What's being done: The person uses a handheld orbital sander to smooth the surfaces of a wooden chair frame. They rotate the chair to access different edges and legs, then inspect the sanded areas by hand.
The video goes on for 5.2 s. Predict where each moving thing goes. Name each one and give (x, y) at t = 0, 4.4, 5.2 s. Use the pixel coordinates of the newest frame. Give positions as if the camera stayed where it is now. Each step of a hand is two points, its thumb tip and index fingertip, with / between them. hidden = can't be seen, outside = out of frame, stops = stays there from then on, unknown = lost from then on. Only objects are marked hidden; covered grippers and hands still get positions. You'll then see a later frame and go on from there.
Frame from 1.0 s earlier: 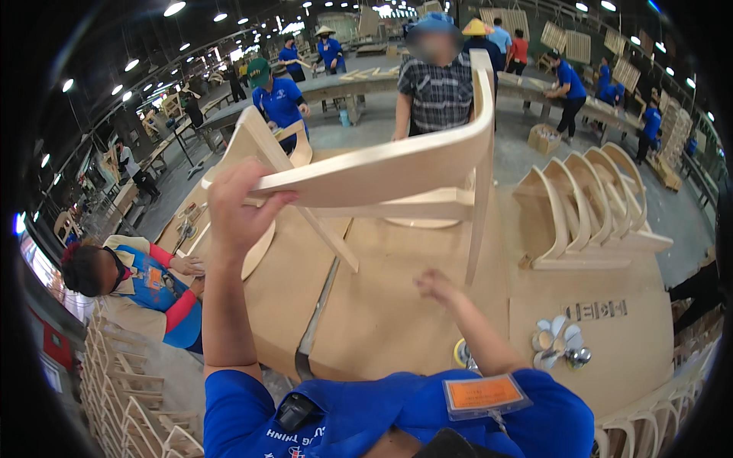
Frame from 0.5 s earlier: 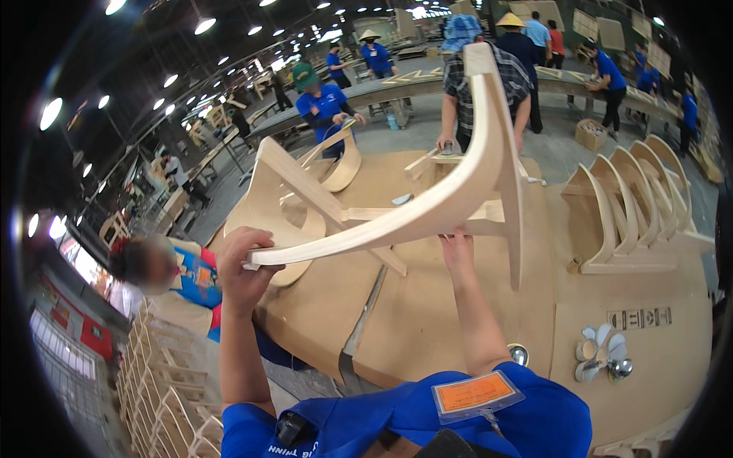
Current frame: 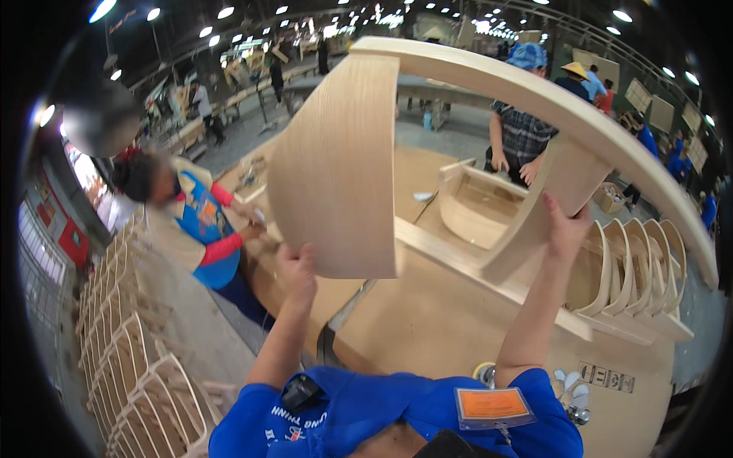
wooden chair frame with curved backrest: (470, 195) hidden (411, 252)
orbital sander with yellow pad: (487, 374) (429, 333) (468, 354)
right hand: (545, 191)/(568, 183) (431, 341)/(432, 312) (458, 372)/(473, 351)

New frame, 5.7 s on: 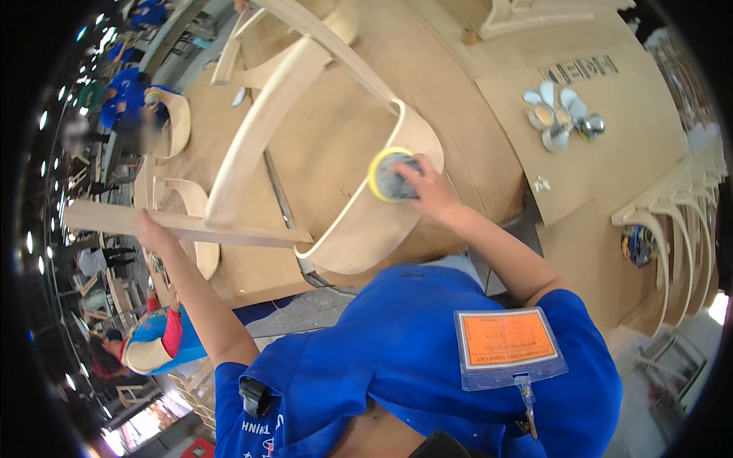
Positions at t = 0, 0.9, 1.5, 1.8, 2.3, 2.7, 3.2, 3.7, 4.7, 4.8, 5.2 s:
wooden chair frame with curved backrest: (269, 143) (307, 152) (335, 155) (274, 242) (200, 260) (184, 253) (189, 257) (186, 245) (189, 234) stops
wooden chair frame with curved backrest: (252, 46) (252, 46) (252, 46) (252, 46) (252, 46) (252, 46) (192, 124) (192, 105) (244, 41) (251, 40) (233, 41)
orbital sander with yellow pad: (395, 175) (485, 142) (459, 147) stops
left hand: (143, 209)/(143, 216) (169, 244)/(166, 248) (191, 276)/(181, 279) (186, 385)/(174, 382) (189, 382)/(187, 386) (165, 344)/(165, 357) (164, 334)/(168, 351) (157, 317)/(157, 335) (170, 204)/(130, 211) (187, 163)/(141, 155) outside
right hand: (409, 197)/(393, 167) (483, 145)/(481, 115) outside (255, 79)/(255, 44) (116, 176)/(111, 159) (110, 92)/(98, 61) outside outside (239, 28)/outside (245, 25)/outside (264, 33)/outside

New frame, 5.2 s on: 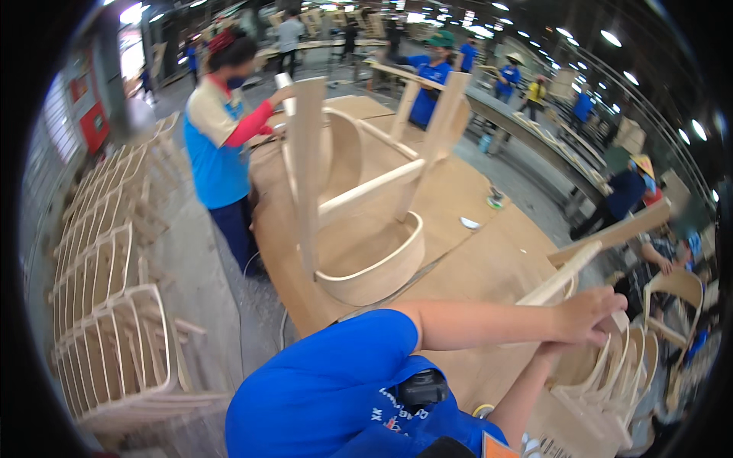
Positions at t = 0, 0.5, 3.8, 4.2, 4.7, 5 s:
wooden chair frame with curved backrest: (561, 281) (574, 303) (492, 307) (489, 307) (464, 293) (463, 291)
orbital sander with yellow pad: (484, 411) (484, 411) (510, 358) (509, 359) (476, 412) (485, 429)
left hand: (600, 337)/(617, 308) (602, 295)/(610, 251) (455, 120)/(476, 129) (457, 133)/(463, 124) (409, 93)/(437, 100) (411, 85)/(436, 93)
right hand: (565, 302)/(594, 305) (542, 401)/(553, 396) (503, 362)/(512, 344) (500, 358)/(509, 341) (458, 417)/(478, 400) (469, 437)/(488, 426)

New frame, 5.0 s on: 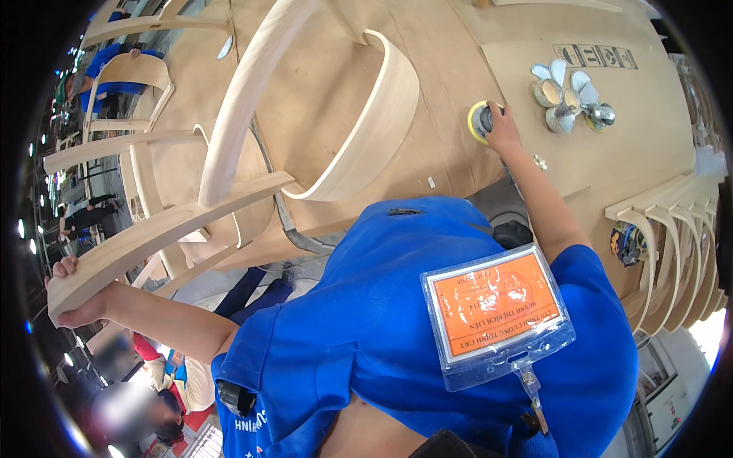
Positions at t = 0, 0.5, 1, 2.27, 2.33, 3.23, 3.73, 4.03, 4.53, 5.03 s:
wooden chair frame with curved backrest: (258, 103) (204, 119) (199, 138) (318, 89) (307, 96) (214, 54) (95, 47) (184, 17) (63, 198) (137, 42)
left hand: (63, 327)/(53, 274) (103, 219)/(95, 233) (98, 203)/(93, 209) (334, 210)/(348, 211) (331, 212)/(343, 210) (239, 218)/(241, 200) unknown
right hand: (491, 134)/(490, 104) (483, 131)/(488, 97) (371, 0)/outside outside outside (286, 35)/outside outside (294, 24)/outside unknown

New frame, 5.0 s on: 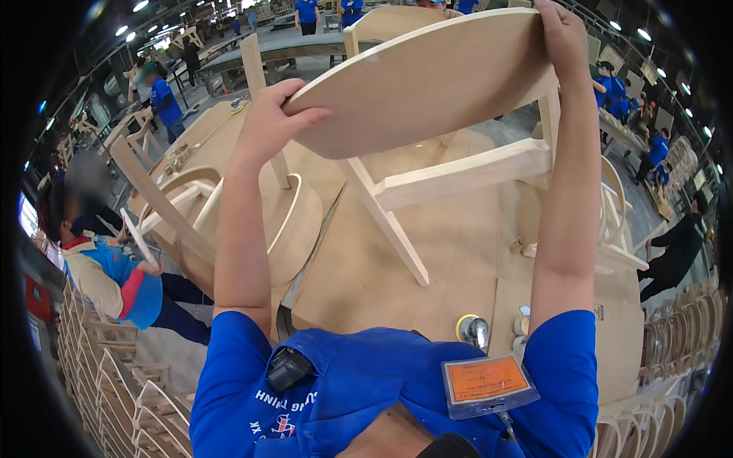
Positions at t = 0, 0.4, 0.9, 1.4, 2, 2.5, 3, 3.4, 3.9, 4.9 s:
wooden chair frame with curved backrest: (458, 160) (449, 161) (485, 171) (494, 187) (450, 191) (424, 180) (415, 177) (419, 182) (384, 190) (380, 186)
left hand: (327, 113)/(316, 101) (311, 141)/(304, 129) (340, 253)/(311, 223) (298, 210)/(280, 190) (320, 131)/(309, 119) (342, 92)/(326, 96) (350, 81)/(333, 83) (349, 79)/(335, 85) (383, 86)/(349, 92) (375, 83)/(346, 85)
right hand: (545, 3)/(538, 20) (566, 16)/(556, 23) (629, 74)/(614, 88) (658, 132)/(641, 142) (564, 168)/(578, 164) (518, 123)/(527, 117) (513, 118)/(514, 101) (515, 124)/(514, 107) (537, 116)/(533, 98) (532, 117)/(525, 97)

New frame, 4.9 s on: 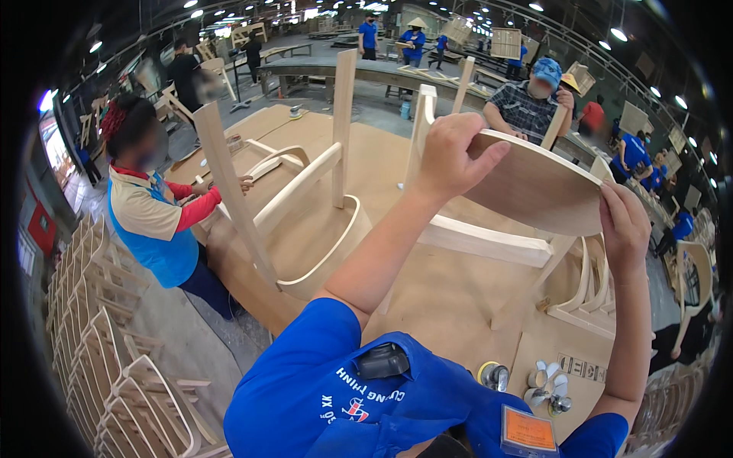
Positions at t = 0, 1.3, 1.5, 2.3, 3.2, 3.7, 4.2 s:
wooden chair frame with curved backrest: (487, 235) (498, 238) (508, 235) (532, 256) (504, 252) (496, 251) (512, 255)
left hand: (509, 147)/(479, 139) (505, 150)/(479, 139) (500, 150)/(475, 141) (487, 187)/(466, 154) (341, 120)/(367, 128) (346, 143)/(369, 162) (364, 149)/(382, 172)
right hand: (606, 201)/(607, 187) (605, 195)/(611, 185) (602, 198)/(612, 190) (658, 202)/(655, 200) (523, 407)/(521, 408) (533, 362)/(544, 362) (541, 355)/(549, 358)

